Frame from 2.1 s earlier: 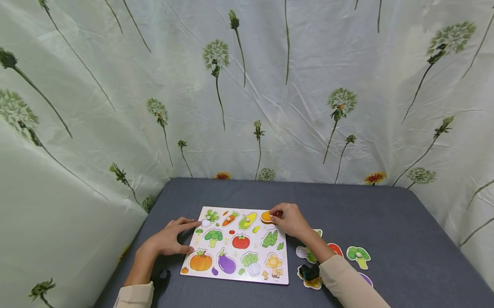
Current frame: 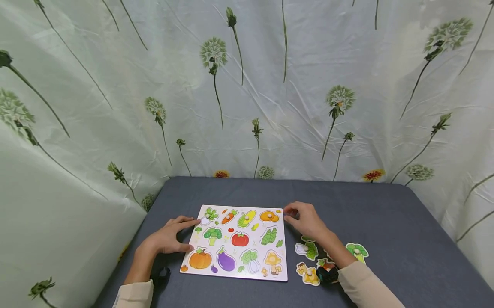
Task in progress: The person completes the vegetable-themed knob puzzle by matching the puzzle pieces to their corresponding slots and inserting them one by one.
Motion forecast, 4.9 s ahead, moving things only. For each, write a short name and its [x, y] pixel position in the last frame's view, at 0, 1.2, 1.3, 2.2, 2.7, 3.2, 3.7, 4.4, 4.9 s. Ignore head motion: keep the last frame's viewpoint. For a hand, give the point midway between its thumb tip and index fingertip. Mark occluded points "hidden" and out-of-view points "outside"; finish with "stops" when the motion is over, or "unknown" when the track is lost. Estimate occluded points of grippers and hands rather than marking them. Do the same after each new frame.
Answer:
green broccoli puzzle piece: [357, 252] [357, 252] [357, 252] [357, 252] [357, 252] [356, 253] [355, 252] [355, 243] [338, 229]
right hand: [283, 217] [325, 225] [330, 227] [353, 240] [353, 247] [354, 253] [354, 254] [353, 245] [337, 232]

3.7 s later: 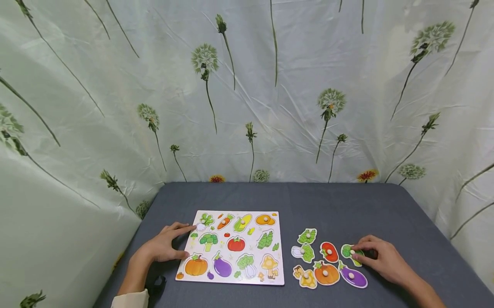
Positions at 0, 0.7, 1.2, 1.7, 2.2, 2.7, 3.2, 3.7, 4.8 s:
green broccoli puzzle piece: [351, 253] [350, 243] [333, 230] [317, 222] [297, 221] [277, 220] [255, 223] [242, 225] [216, 234]
right hand: [350, 255] [349, 246] [333, 233] [317, 226] [296, 224] [275, 223] [253, 226] [239, 228] [213, 237]

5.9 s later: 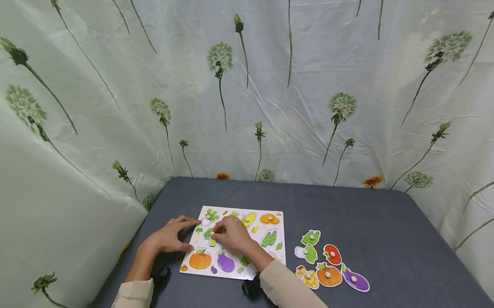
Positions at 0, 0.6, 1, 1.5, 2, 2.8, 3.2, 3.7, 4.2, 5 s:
right hand: [209, 237] [209, 237] [217, 232] [233, 230] [254, 227] [300, 229] [316, 233] [328, 243] [329, 250] [331, 254]

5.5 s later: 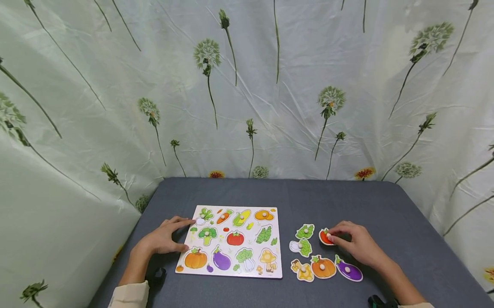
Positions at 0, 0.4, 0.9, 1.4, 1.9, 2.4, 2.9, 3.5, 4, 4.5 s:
red tomato puzzle piece: [327, 237] [319, 230] [301, 226] [288, 223] [273, 223] [259, 225] [249, 228] [238, 235] stops
right hand: [327, 238] [317, 231] [299, 228] [285, 224] [270, 225] [255, 227] [246, 230] [235, 236] [233, 238] [232, 239]

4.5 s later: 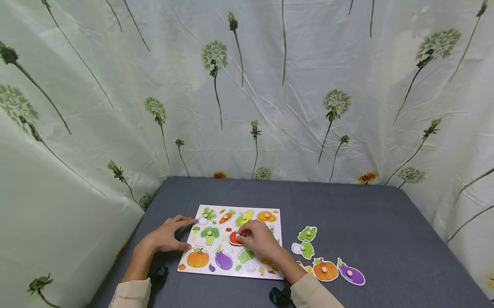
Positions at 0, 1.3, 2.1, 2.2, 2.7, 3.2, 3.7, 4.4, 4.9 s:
right hand: [234, 239] [240, 237] [258, 231] [262, 230] [285, 227] [300, 228] [307, 231] [307, 237] [310, 235]

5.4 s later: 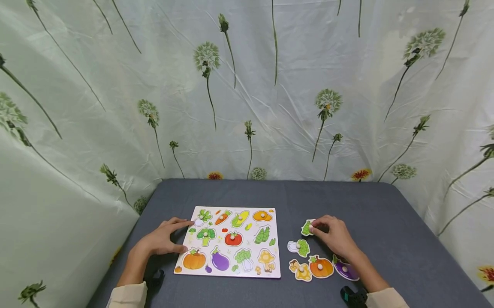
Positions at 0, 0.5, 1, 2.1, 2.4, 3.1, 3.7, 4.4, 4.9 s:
green pea pod puzzle piece: [310, 227] [306, 222] [296, 221] [277, 227] [268, 231] [262, 235] stops
right hand: [310, 230] [306, 226] [294, 225] [274, 231] [266, 234] [260, 237] [260, 238] [265, 234] [280, 231]

